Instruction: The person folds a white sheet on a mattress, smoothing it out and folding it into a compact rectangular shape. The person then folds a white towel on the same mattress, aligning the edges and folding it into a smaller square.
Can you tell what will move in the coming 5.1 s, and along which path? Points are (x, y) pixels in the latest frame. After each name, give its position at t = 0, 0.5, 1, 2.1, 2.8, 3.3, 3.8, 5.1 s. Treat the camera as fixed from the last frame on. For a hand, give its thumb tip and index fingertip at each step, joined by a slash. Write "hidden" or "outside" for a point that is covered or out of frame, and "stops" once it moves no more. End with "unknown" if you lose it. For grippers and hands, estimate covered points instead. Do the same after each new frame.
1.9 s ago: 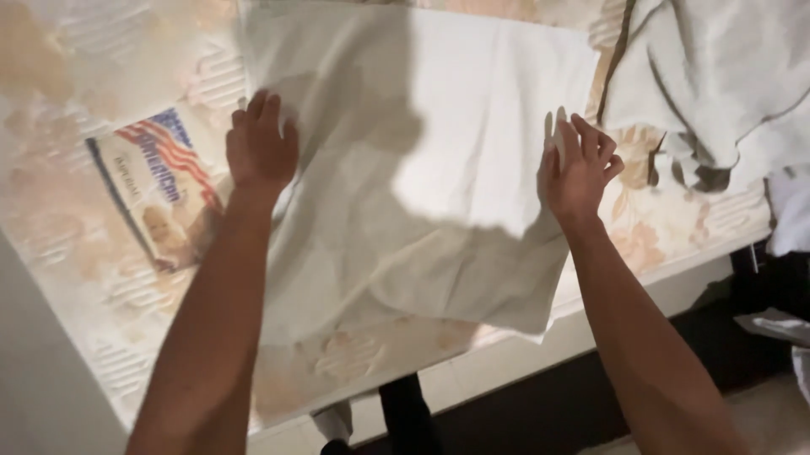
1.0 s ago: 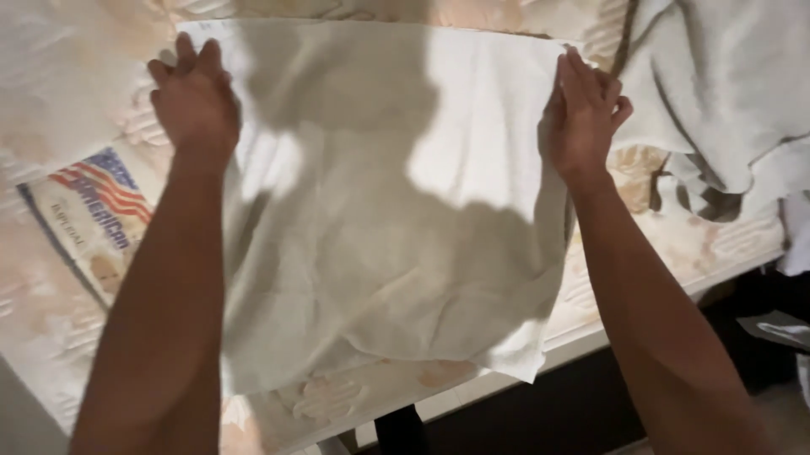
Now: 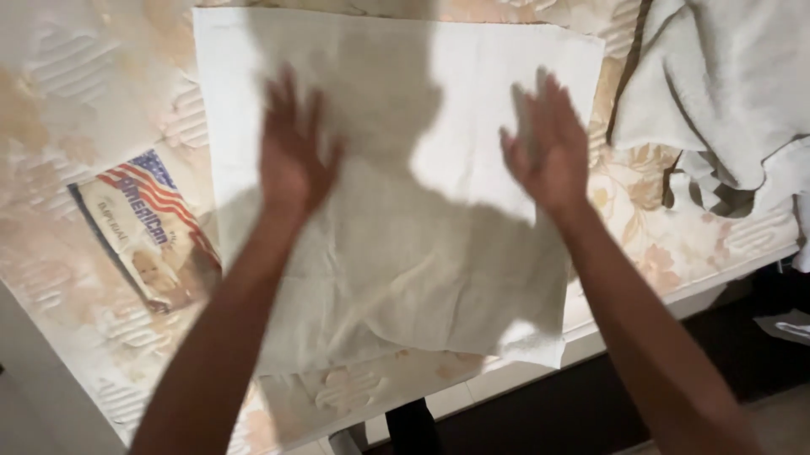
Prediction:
white towel: (399, 190) (428, 184) (426, 245) (427, 302) (388, 324) (393, 325) (402, 321) (416, 301)
left hand: (339, 140)/(318, 89) (398, 252)/(386, 207) (338, 402)/(336, 360) (258, 402)/(237, 376) (234, 420)/(233, 411) (248, 417)/(235, 391) (248, 402)/(256, 381) (337, 377)/(370, 352)
right hand: (513, 134)/(526, 92) (551, 261)/(566, 221) (534, 390)/(549, 356) (519, 399)/(523, 373) (277, 409)/(258, 389) (325, 408)/(310, 375) (398, 378)/(398, 338) (551, 384)/(543, 359)

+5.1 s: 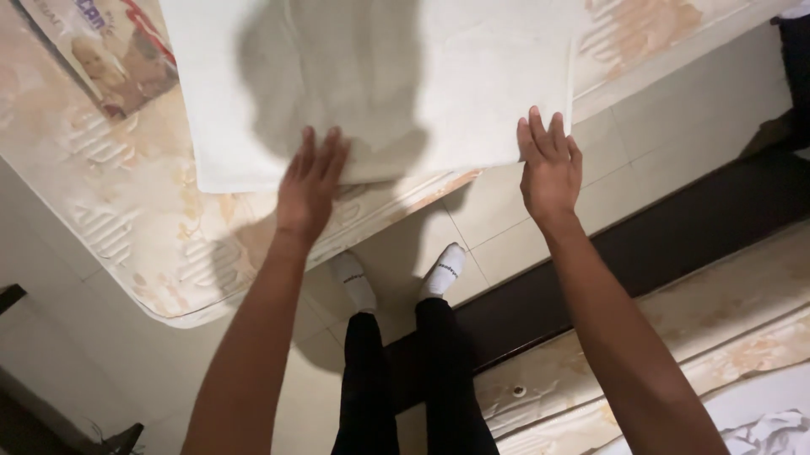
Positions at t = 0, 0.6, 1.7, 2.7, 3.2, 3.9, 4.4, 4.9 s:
white towel: (380, 70) (385, 45) outside hidden hidden hidden hidden hidden
left hand: (316, 179)/(343, 142) (237, 198)/(239, 162) unknown
right hand: (534, 153)/(521, 122) (597, 153)/(584, 136) unknown

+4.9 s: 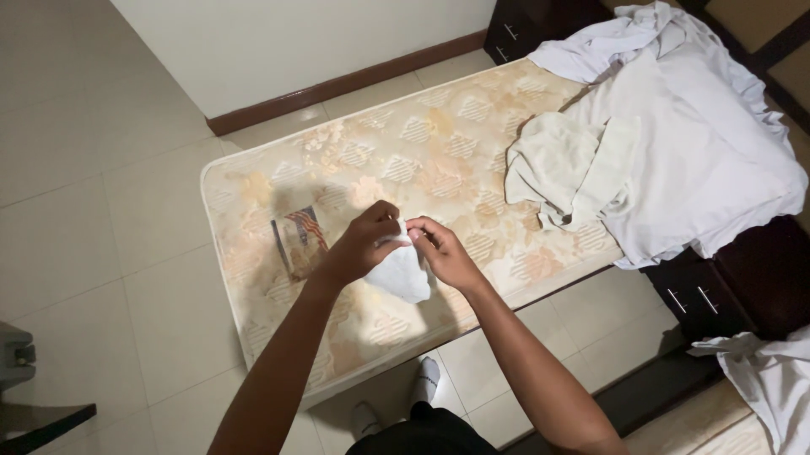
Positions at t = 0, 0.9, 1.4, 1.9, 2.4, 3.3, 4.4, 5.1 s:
white towel: (400, 269) (375, 271) (358, 277) (371, 273) (379, 262) (396, 267) (401, 240) (425, 173)
left hand: (406, 247)/(398, 236) (368, 250)/(366, 238) (327, 248)/(322, 234) (307, 263)/(299, 255) (316, 246)/(306, 240) (318, 233)/(314, 226) (335, 194)/(331, 188) (364, 127)/(361, 124)
right hand: (412, 235)/(402, 231) (405, 290)/(398, 278) (403, 285)/(399, 263) (446, 240)/(446, 229) (465, 226)/(464, 215) (475, 218)/(481, 209) (491, 195)/(494, 184) (501, 136)/(504, 129)

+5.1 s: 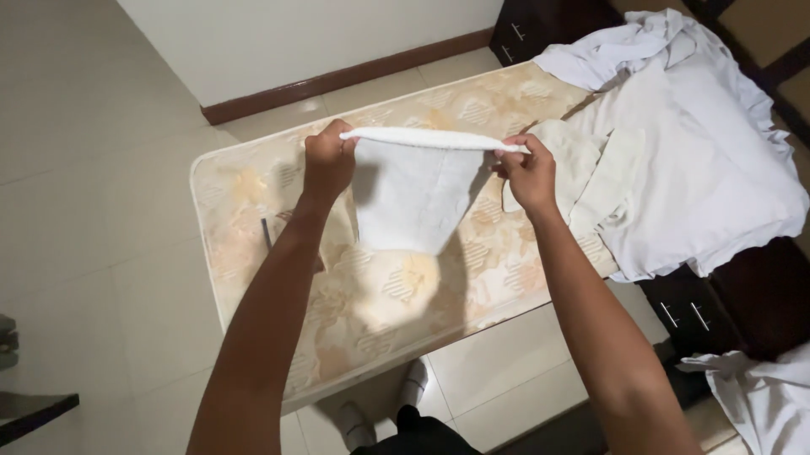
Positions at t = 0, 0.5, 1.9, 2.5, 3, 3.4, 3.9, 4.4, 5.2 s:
white towel: (418, 187) (427, 154) (374, 298) (378, 342) (361, 355) (368, 352) (380, 345) (387, 319) (405, 285)
left hand: (355, 136)/(352, 133) (357, 139)/(357, 134) (359, 346)/(358, 339) (347, 344)/(344, 329) (340, 348)/(333, 331) (346, 353)/(339, 333) (358, 364)/(342, 354) (326, 343)/(321, 336) (336, 304)/(340, 293)
right hand: (500, 152)/(503, 145) (506, 156)/(510, 144) (363, 364)/(367, 327) (371, 353)/(364, 341) (372, 345)/(358, 328) (367, 350)/(351, 334) (392, 342)/(378, 328) (445, 301)/(444, 287) (488, 242)/(488, 237)

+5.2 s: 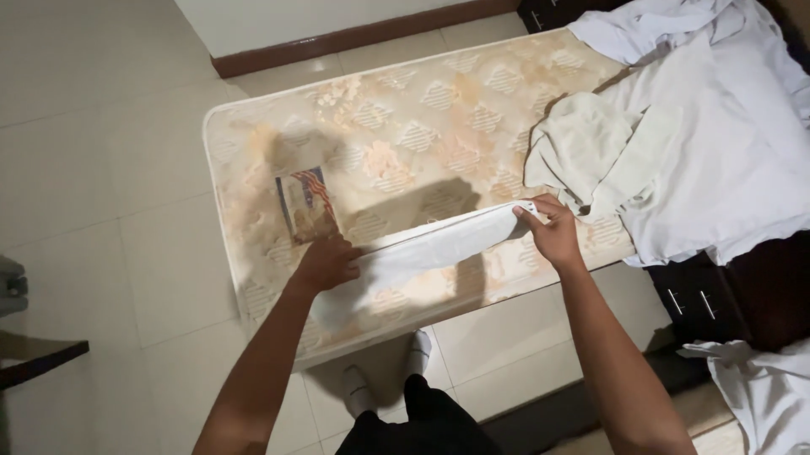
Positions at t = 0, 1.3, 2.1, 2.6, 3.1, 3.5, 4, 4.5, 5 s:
white towel: (424, 253) (413, 192) (412, 198) (402, 193) (402, 192) (398, 190) (399, 190) (410, 184) (415, 180)
left hand: (354, 266)/(359, 256) (350, 260)/(339, 252) (342, 247)/(341, 238) (347, 235)/(345, 238) (343, 238)/(345, 241) (340, 231)/(344, 234) (345, 221)/(349, 219) (351, 188)/(335, 155) (338, 159)/(338, 155)
right hand: (518, 212)/(519, 207) (435, 239)/(435, 230) (361, 246)/(388, 215) (360, 219)/(362, 214) (355, 241)/(352, 237) (353, 247)/(352, 239) (365, 221)/(352, 205) (375, 179)/(360, 164) (379, 169)/(365, 153)

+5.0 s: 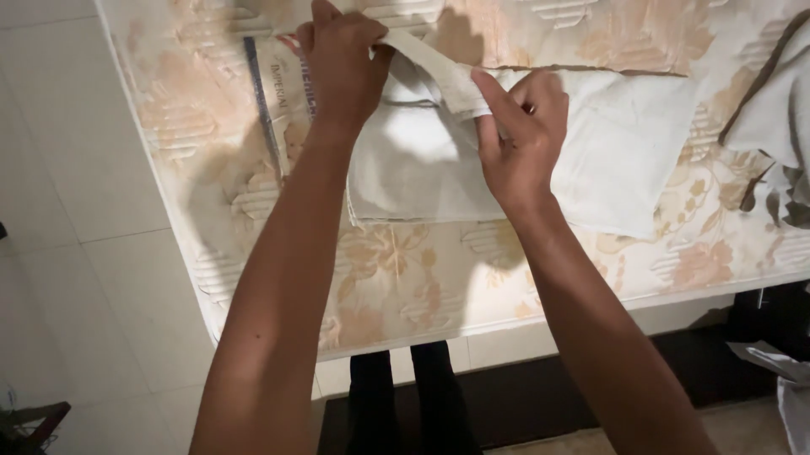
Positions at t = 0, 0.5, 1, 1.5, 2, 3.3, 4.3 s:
white towel: (557, 149) (526, 134) (528, 134) (500, 103) (514, 101) (507, 183) (487, 226)
left hand: (384, 44)/(385, 36) (420, 143)/(433, 102) (395, 56)/(396, 24) outside (443, 212)/(457, 170) (376, 257)/(403, 241) (332, 270)/(336, 269)
right hand: (489, 113)/(473, 74) (449, 141)/(438, 108) (511, 176)/(528, 153) (583, 71)/(625, 4) (534, 209)/(546, 150) (635, 285)/(634, 264) (475, 289)/(479, 268)

